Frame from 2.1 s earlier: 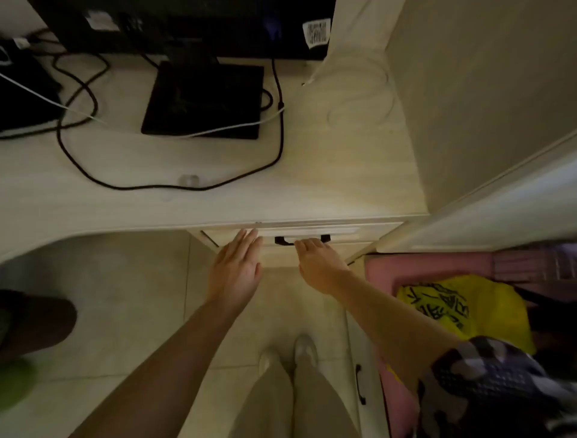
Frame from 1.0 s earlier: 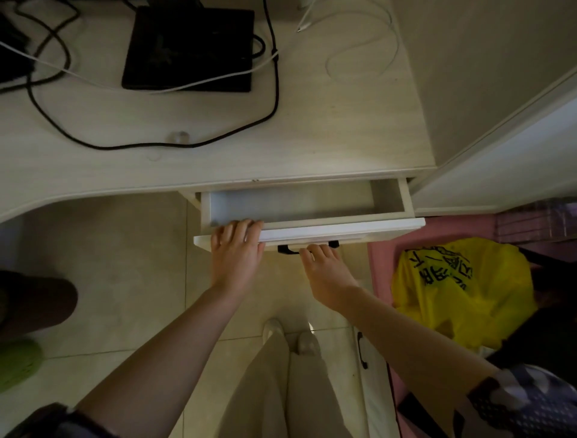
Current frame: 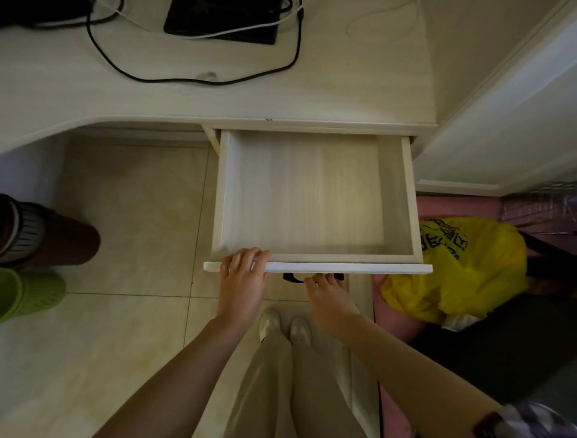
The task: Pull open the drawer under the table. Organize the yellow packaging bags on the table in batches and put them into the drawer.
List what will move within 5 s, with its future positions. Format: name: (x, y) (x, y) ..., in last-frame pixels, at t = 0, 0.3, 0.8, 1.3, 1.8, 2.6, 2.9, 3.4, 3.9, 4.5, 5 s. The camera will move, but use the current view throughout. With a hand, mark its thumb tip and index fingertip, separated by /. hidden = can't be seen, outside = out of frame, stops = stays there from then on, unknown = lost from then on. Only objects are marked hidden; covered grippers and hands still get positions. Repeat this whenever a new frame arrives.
white wooden drawer: (316, 202) (317, 202) (332, 191) stops
left hand: (265, 278)/(266, 257) (265, 279)/(267, 259) (233, 287)/(230, 260) (58, 312)/(62, 295) outside outside outside outside outside outside outside
right hand: (319, 303)/(307, 274) (315, 303)/(307, 278) (289, 282)/(283, 274) (118, 283)/(123, 265) outside outside outside outside outside outside outside

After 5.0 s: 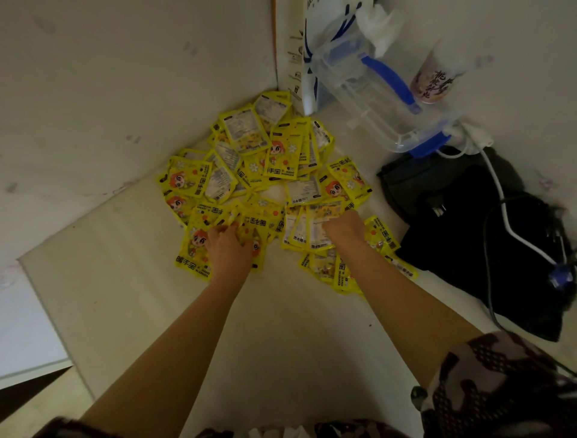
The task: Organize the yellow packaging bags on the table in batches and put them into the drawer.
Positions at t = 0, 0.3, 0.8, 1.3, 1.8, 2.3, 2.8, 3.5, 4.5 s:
bunch of yellow packets: (248, 237) (252, 239) (241, 241) (283, 234) (295, 234) (290, 239) (272, 283) (267, 417) outside
bunch of yellow packets: (323, 224) (322, 225) (330, 223) (373, 259) (361, 279) (360, 284) (380, 294) (371, 434) outside
left hand: (251, 236)/(235, 226) (255, 241)/(245, 246) (247, 237)/(232, 253) (285, 231)/(263, 216) (292, 226)/(283, 219) (292, 229)/(274, 221) (268, 276)/(249, 271) (256, 405)/(244, 392) outside
right hand: (328, 227)/(336, 223) (327, 225)/(337, 221) (331, 223)/(339, 218) (376, 265)/(374, 255) (360, 273)/(365, 265) (364, 276)/(364, 261) (385, 290)/(381, 275) (376, 425)/(380, 420) outside

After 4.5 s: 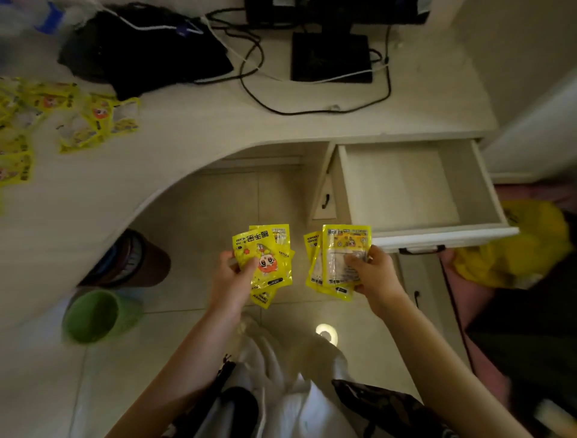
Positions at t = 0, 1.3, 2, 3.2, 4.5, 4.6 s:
bunch of yellow packets: (264, 261) (392, 194) (380, 206) (392, 195) hidden hidden
bunch of yellow packets: (341, 259) (448, 186) (410, 205) (427, 196) hidden hidden
left hand: (257, 258)/(245, 254) (380, 195)/(369, 194) (368, 215)/(365, 213) (334, 250)/(325, 244) (89, 232)/(88, 233) (79, 218)/(79, 219)
right hand: (348, 258)/(345, 251) (450, 191)/(445, 188) (420, 213)/(412, 210) (379, 221)/(367, 216) (129, 183)/(128, 183) (122, 170)/(121, 170)

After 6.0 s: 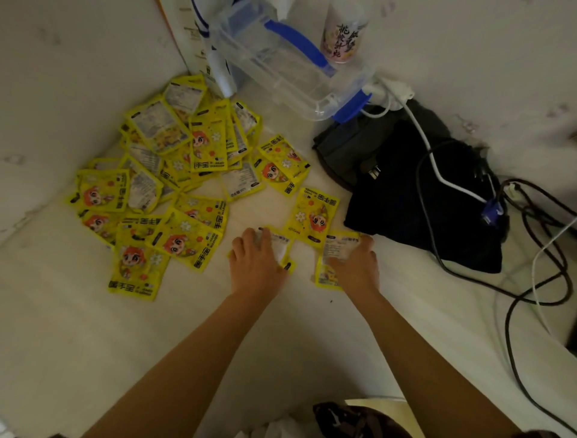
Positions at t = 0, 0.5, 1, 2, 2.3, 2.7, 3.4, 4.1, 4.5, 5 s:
bunch of yellow packets: (269, 250) (252, 265) (251, 274) (243, 274) (210, 276) (181, 255) (192, 249) (186, 260) (195, 294) (213, 333)
bunch of yellow packets: (337, 260) (342, 252) (319, 221) (286, 224) (280, 229) (291, 171) (285, 181) (275, 181) (299, 227) (307, 313)
left hand: (285, 263)/(263, 225) (237, 245)/(232, 255) (244, 269)/(243, 283) (241, 272)/(236, 276) (208, 275)/(198, 273) (176, 250)/(135, 247) (190, 244)/(178, 254) (184, 254)/(172, 259) (193, 292)/(181, 290) (210, 337)/(202, 329)
right hand: (329, 257)/(360, 241) (339, 251)/(344, 239) (316, 217)/(330, 209) (283, 223)/(286, 210) (280, 226)/(282, 214) (284, 170)/(299, 152) (281, 175)/(294, 159) (272, 181)/(279, 172) (298, 222)/(302, 214) (306, 308)/(312, 298)

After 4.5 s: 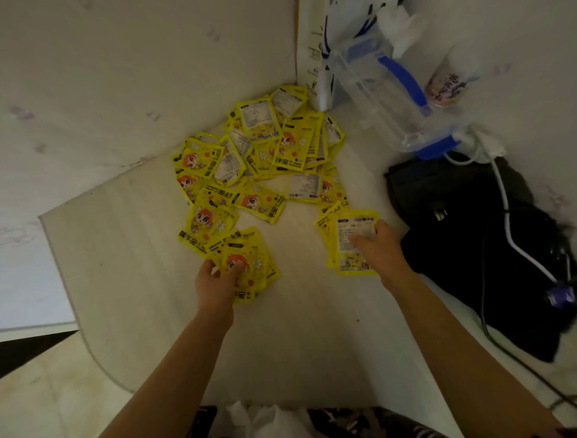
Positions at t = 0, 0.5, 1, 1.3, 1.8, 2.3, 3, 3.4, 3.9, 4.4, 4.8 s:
bunch of yellow packets: (244, 265) (249, 304) (213, 367) outside outside outside outside outside outside outside outside
bunch of yellow packets: (351, 240) (335, 317) (297, 436) outside outside outside outside outside outside outside outside
left hand: (244, 262)/(235, 256) (246, 305)/(242, 295) (212, 365)/(215, 352) (238, 437)/(243, 422) outside outside outside outside outside outside outside
right hand: (351, 235)/(357, 229) (334, 315)/(342, 308) outside/(301, 435) outside outside outside outside outside outside outside outside

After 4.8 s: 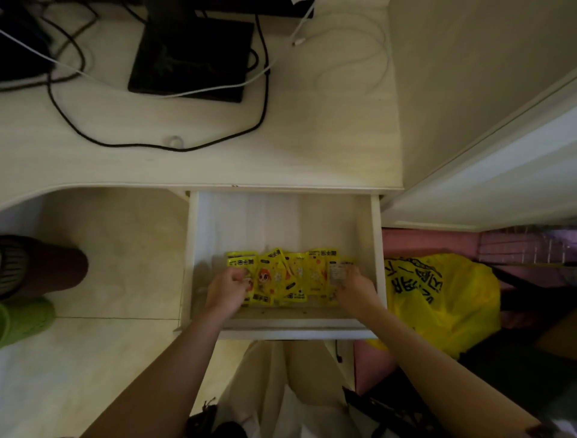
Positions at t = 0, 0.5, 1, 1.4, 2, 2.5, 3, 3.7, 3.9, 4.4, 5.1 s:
left hand: (245, 279)/(245, 272) (225, 308)/(225, 295) (114, 394)/(111, 380) outside outside outside outside outside outside outside outside
right hand: (342, 286)/(348, 269) (299, 286)/(296, 270) (170, 337)/(170, 317) (16, 386)/(27, 361) outside outside outside outside outside outside outside

